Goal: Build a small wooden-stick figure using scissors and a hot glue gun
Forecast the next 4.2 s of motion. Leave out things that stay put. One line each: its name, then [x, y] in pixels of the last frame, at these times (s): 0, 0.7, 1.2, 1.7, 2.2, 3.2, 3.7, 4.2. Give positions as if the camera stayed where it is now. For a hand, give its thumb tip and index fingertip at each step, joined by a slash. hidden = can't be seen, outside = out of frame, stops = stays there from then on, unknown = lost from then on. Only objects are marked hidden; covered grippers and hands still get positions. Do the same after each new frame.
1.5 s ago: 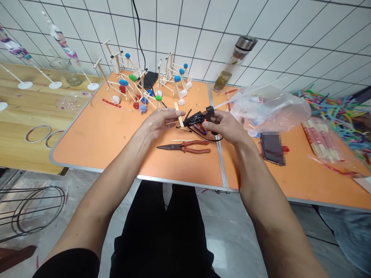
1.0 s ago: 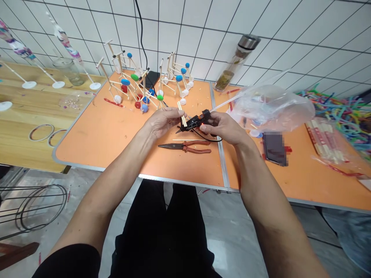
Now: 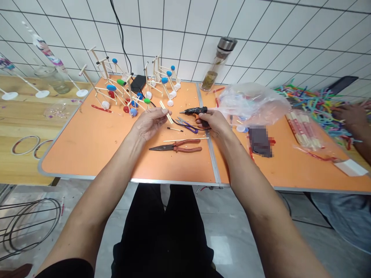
black hot glue gun: [197, 112] [194, 113] [195, 102] [199, 100] [191, 109] [183, 117] stops
flat piece of joined wooden sticks: [166, 112] [164, 112] [161, 111] [160, 111] [157, 109] stops
left hand: [170, 111]/[166, 112] [169, 109]/[163, 111] [168, 108]/[159, 111] [168, 107]/[160, 110] [163, 104]/[156, 109] [158, 106]/[156, 111] stops
right hand: [197, 116]/[198, 115] [199, 120]/[206, 110] [201, 115]/[203, 109] [197, 103]/[195, 109] [186, 115]/[188, 120] [179, 125]/[180, 121] stops

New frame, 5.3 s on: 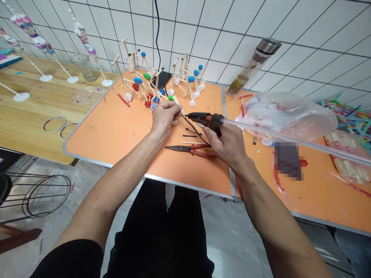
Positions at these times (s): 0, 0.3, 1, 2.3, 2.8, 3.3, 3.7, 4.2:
black hot glue gun: [207, 120] [207, 120] [207, 121] [214, 117] stops
flat piece of joined wooden sticks: [179, 106] [179, 106] [179, 107] [189, 119] stops
left hand: [184, 104]/[179, 108] [182, 104]/[179, 109] [182, 105]/[179, 109] [190, 117]/[189, 118] stops

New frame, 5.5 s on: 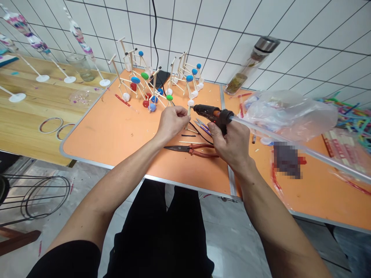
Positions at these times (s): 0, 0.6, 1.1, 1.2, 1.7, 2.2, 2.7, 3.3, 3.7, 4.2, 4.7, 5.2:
black hot glue gun: [214, 115] [236, 107] [230, 112] [229, 111] [223, 115] [230, 109] stops
flat piece of joined wooden sticks: [188, 117] [187, 116] [188, 115] [188, 116] [187, 115] [189, 116] [193, 116] [191, 110] [193, 109] [194, 112] [211, 105] [212, 103]
left hand: [188, 118]/[187, 120] [192, 117]/[187, 118] [193, 115]/[187, 117] [195, 115]/[187, 117] [195, 114]/[186, 115] [197, 116]/[187, 115] [204, 117]/[191, 119] [202, 108]/[189, 111] [205, 107]/[192, 112] [204, 113]/[193, 116] [189, 122]/[190, 124] [188, 125]/[188, 130]
right hand: [209, 123]/[207, 117] [225, 113]/[230, 113] [222, 116]/[222, 117] [221, 116]/[220, 118] [218, 120]/[220, 123] [220, 116]/[217, 117] [191, 124]/[194, 121] [202, 109]/[200, 108] [194, 115]/[197, 112] [193, 115]/[197, 113] [209, 112]/[211, 106] [208, 111]/[209, 107]

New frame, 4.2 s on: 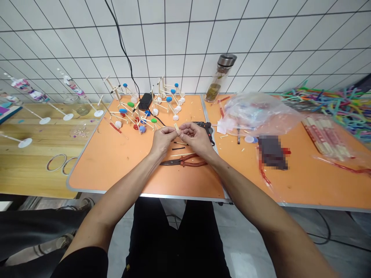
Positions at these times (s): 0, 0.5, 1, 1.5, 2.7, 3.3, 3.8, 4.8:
flat piece of joined wooden sticks: [177, 130] [191, 121] [191, 120] [188, 125] [182, 132] stops
short thin stick with black tips: [180, 144] [180, 144] [183, 143] [174, 127] [179, 126] stops
left hand: [185, 131]/[178, 133] [177, 137]/[178, 139] [177, 140]/[178, 143] [175, 130]/[174, 130] [179, 129]/[180, 129] [180, 129]/[182, 129] stops
right hand: [176, 134]/[180, 130] [190, 128]/[191, 122] [189, 127]/[189, 123] [185, 128]/[188, 130] [183, 134]/[185, 137] stops

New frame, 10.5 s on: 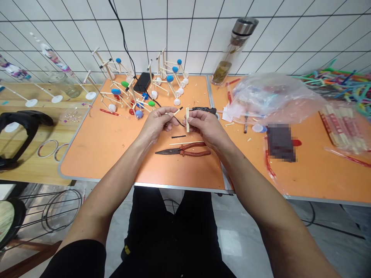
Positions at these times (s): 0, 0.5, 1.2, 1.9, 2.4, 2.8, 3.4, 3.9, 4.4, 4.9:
flat piece of joined wooden sticks: [188, 120] [187, 120] [184, 123] [182, 121] [188, 114] [189, 113] [185, 116] [184, 118] [180, 124] [180, 124]
short thin stick with black tips: [176, 113] [177, 113] [179, 112] [179, 112] [177, 128] [179, 134] hidden hidden hidden hidden
left hand: [175, 114]/[177, 112] [176, 115]/[178, 112] [179, 114]/[179, 113] [179, 114]/[178, 113] [172, 127]/[175, 129] [173, 132]/[176, 133] [185, 123]/[184, 122] [186, 123]/[183, 124] [190, 126]/[181, 126] [189, 123]/[182, 125]

